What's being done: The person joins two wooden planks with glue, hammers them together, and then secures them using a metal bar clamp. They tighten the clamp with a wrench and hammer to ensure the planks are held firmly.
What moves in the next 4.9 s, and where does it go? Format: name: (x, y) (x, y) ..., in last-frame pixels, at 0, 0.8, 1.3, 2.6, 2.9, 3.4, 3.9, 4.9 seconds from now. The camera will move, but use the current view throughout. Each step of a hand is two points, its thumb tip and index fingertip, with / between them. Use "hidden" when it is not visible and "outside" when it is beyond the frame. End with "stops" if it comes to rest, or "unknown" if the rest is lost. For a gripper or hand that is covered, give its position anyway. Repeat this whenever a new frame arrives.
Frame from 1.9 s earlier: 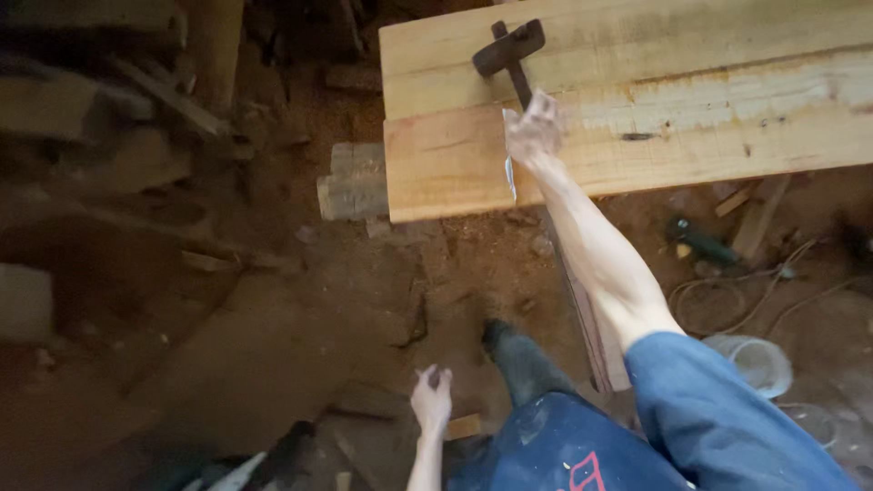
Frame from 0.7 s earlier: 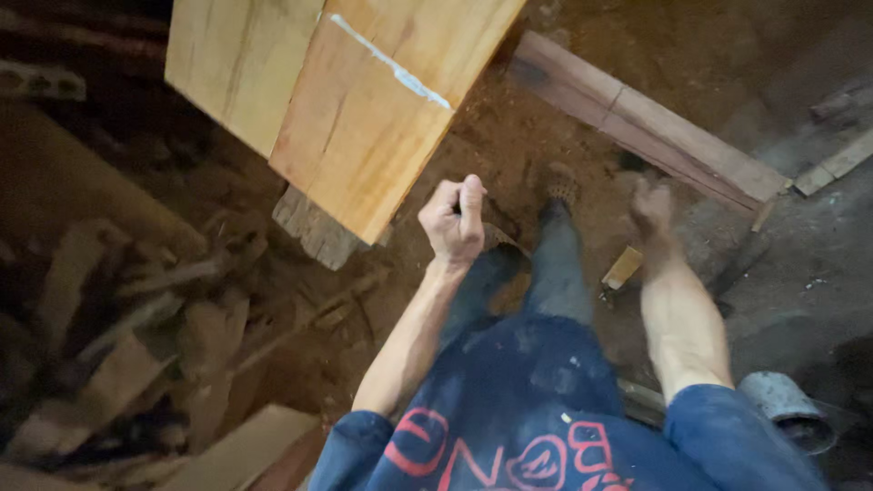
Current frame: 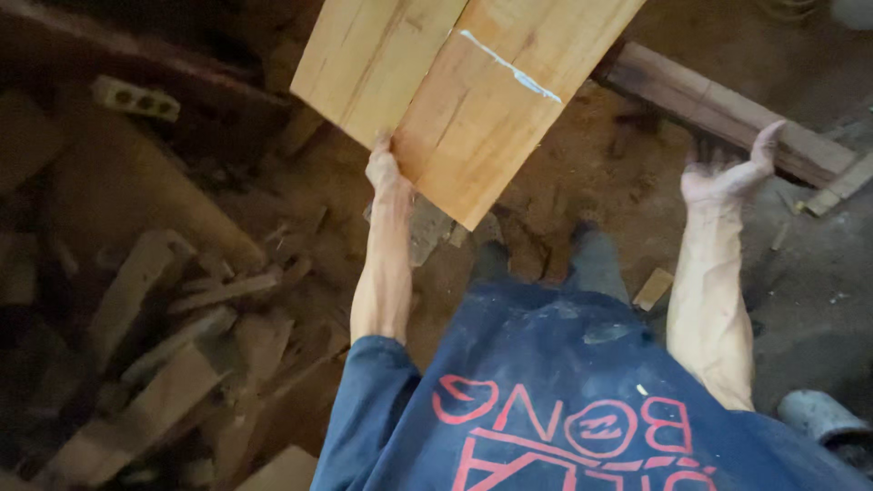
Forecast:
glued pale wooden plank panel: (457, 82) (488, 78) (481, 73) (485, 49) outside outside stops
long reddish wooden beam: (723, 116) (711, 135) (683, 118) stops
left hand: (382, 125)/(396, 124) (406, 139)/(412, 137) (413, 126)/(406, 128) (420, 121)/(413, 121) (438, 119)/(428, 116) (680, 140)/(666, 116) outside outside
right hand: (783, 129)/(746, 117) (758, 154)/(733, 145) (625, 149)/(597, 166) (574, 109)/(558, 131) (560, 108)/(544, 146) (753, 217)/(737, 234) outside outside

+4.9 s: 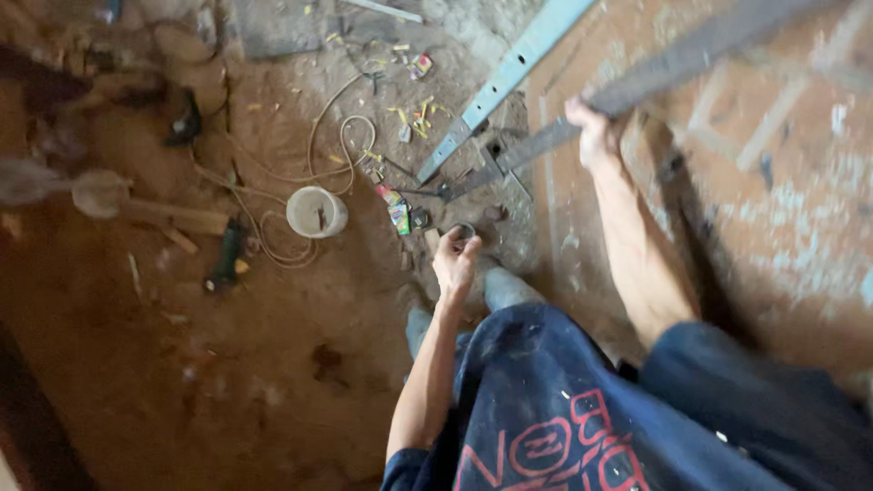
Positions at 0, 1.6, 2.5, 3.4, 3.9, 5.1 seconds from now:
long dark metal bar clamp: (634, 89) outside outside outside outside outside
left hand: (475, 241)/(457, 232) outside outside outside outside outside
right hand: (575, 105)/(593, 92) outside outside outside outside outside

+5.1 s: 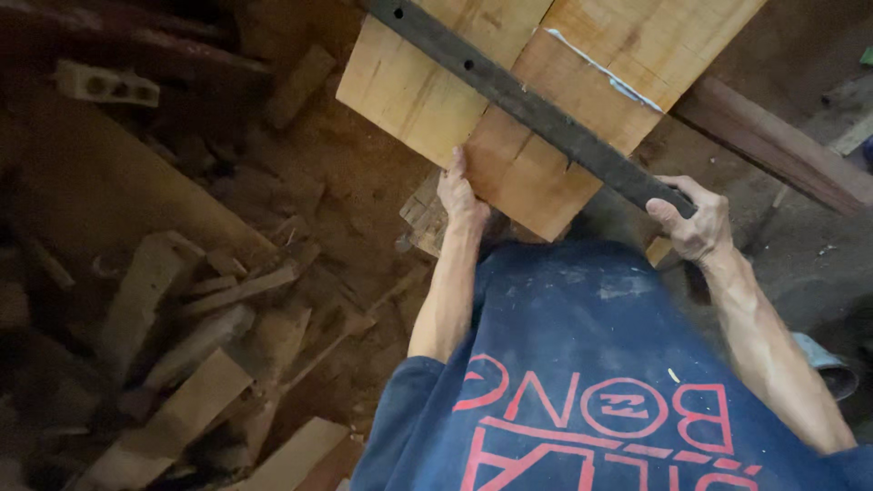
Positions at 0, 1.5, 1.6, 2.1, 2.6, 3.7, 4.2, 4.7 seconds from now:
glued pale wooden plank panel: (532, 82) (554, 64) (554, 64) (554, 64) (554, 64) (549, 19) (537, 36) (530, 38)
long reddish wooden beam: (764, 139) (764, 139) (764, 139) (764, 139) (764, 139) (713, 115) (742, 90) (760, 70)
long dark metal bar clamp: (518, 102) (514, 95) (514, 95) (517, 100) (525, 97) (486, 81) stops
left hand: (457, 150)/(458, 144) (555, 237)/(549, 231) (582, 261)/(572, 240) (614, 181)/(648, 163) (611, 178)/(647, 155) (432, 122)/(446, 138) (435, 131)/(447, 133) (435, 129)/(446, 136)
right hand: (648, 202)/(658, 181) (657, 300)/(642, 291) (649, 290)/(618, 284) (801, 201)/(764, 189) (751, 247)/(726, 237) (866, 156)/(850, 146) outside outside

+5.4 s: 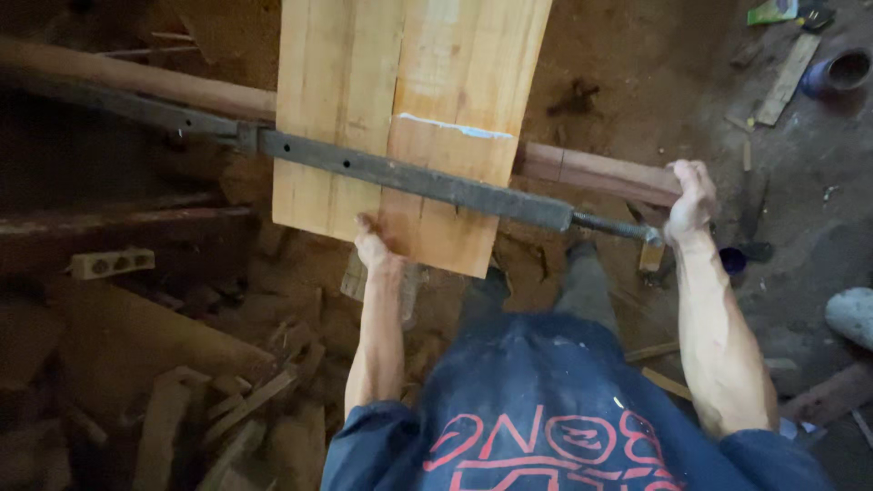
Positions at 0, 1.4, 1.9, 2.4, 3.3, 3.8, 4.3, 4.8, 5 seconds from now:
glued pale wooden plank panel: (402, 123) (467, 91) (445, 117) stops
long reddish wooden beam: (546, 162) (600, 180) (607, 171) stops
long dark metal bar clamp: (368, 168) (368, 168) (376, 198) (388, 199) (395, 214) stops
small pale wooden block: (652, 255) (652, 255) (652, 255) (652, 255) (652, 255) (652, 255) (640, 239) (620, 233) (640, 234)
left hand: (357, 218)/(378, 214) (397, 219)/(416, 224) (427, 190)/(429, 194) (414, 212)/(414, 183) (622, 334)/(621, 332) (636, 282)/(627, 265) (576, 302)/(567, 297) (580, 270)/(570, 269) (557, 295)/(547, 294)
right hand: (684, 166)/(673, 168) (692, 170)/(685, 161) (662, 184)/(698, 174) (689, 236)/(692, 232) (656, 321)/(649, 322) (627, 259)/(653, 256) (651, 253)/(657, 255) (616, 249)/(634, 241) (651, 244)/(632, 236)

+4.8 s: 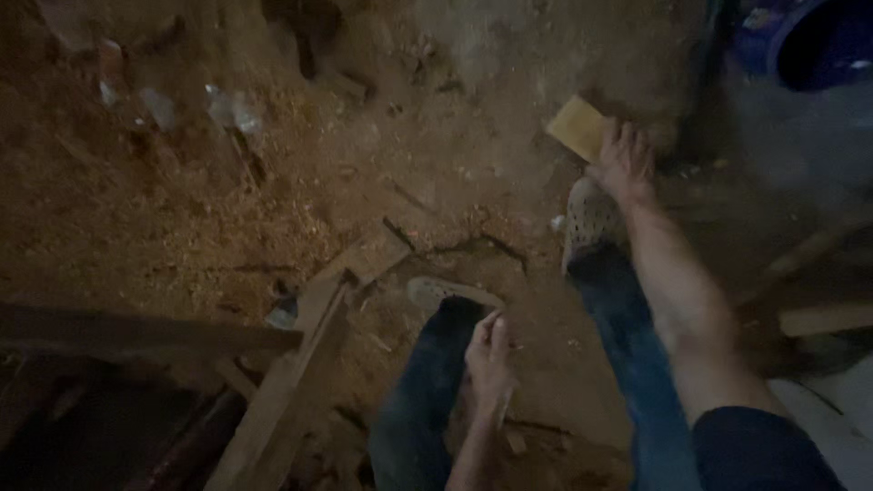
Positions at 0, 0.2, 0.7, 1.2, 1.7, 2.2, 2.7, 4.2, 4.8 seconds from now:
small pale wooden block: (584, 131) (578, 157) hidden outside outside stops
left hand: (500, 324)/(500, 313) (496, 383)/(493, 373) outside outside outside outside outside outside outside
right hand: (593, 165)/(614, 126) (602, 169)/(564, 172) unknown

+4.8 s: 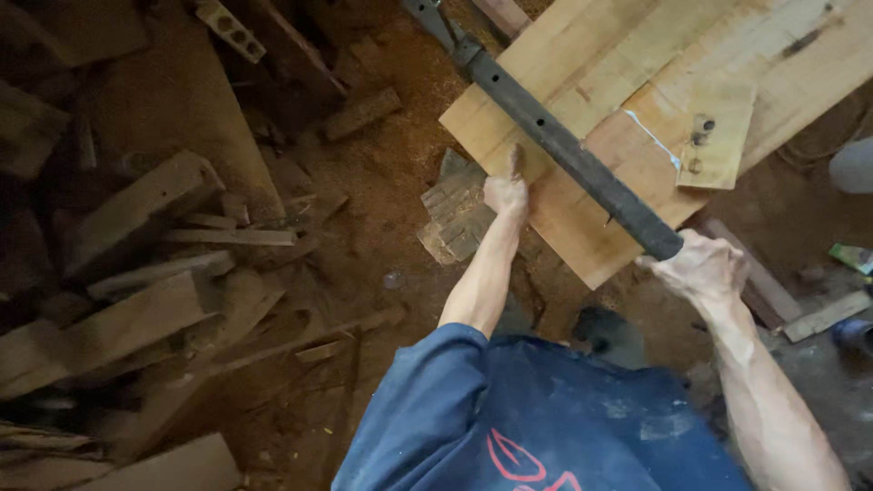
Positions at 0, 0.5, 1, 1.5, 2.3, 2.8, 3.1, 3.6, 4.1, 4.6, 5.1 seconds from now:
glued pale wooden plank panel: (641, 102) (616, 132) (605, 156) (606, 151) (648, 111) (628, 134) (603, 156) stops
long dark metal bar clamp: (552, 136) (544, 125) (514, 165) (507, 170) (525, 172) (550, 167) (543, 168) (536, 162) (538, 164) (540, 151) (544, 145)
small pale wooden block: (715, 134) (715, 134) (715, 134) (715, 134) (715, 134) (715, 134) (715, 134) (715, 134) (736, 151) (664, 356) (621, 297)
left hand: (518, 147)/(507, 174) (519, 146)/(510, 175) (498, 178)/(495, 203) (489, 179)/(492, 193) (547, 160)/(495, 162) (570, 152)/(521, 150) (570, 151)/(524, 149) (632, 269)/(653, 210) (625, 277)/(646, 214) (625, 271)/(644, 210) (618, 270)/(642, 210)
right hand: (638, 258)/(674, 238) (636, 258)/(674, 241) (591, 305)/(631, 295) (607, 296)/(640, 285) (620, 284)/(651, 271) (624, 283)/(659, 270) (631, 279)/(666, 266) (649, 269)/(673, 259) (659, 173)/(731, 127) (639, 367)/(636, 336) (615, 283)/(627, 271)

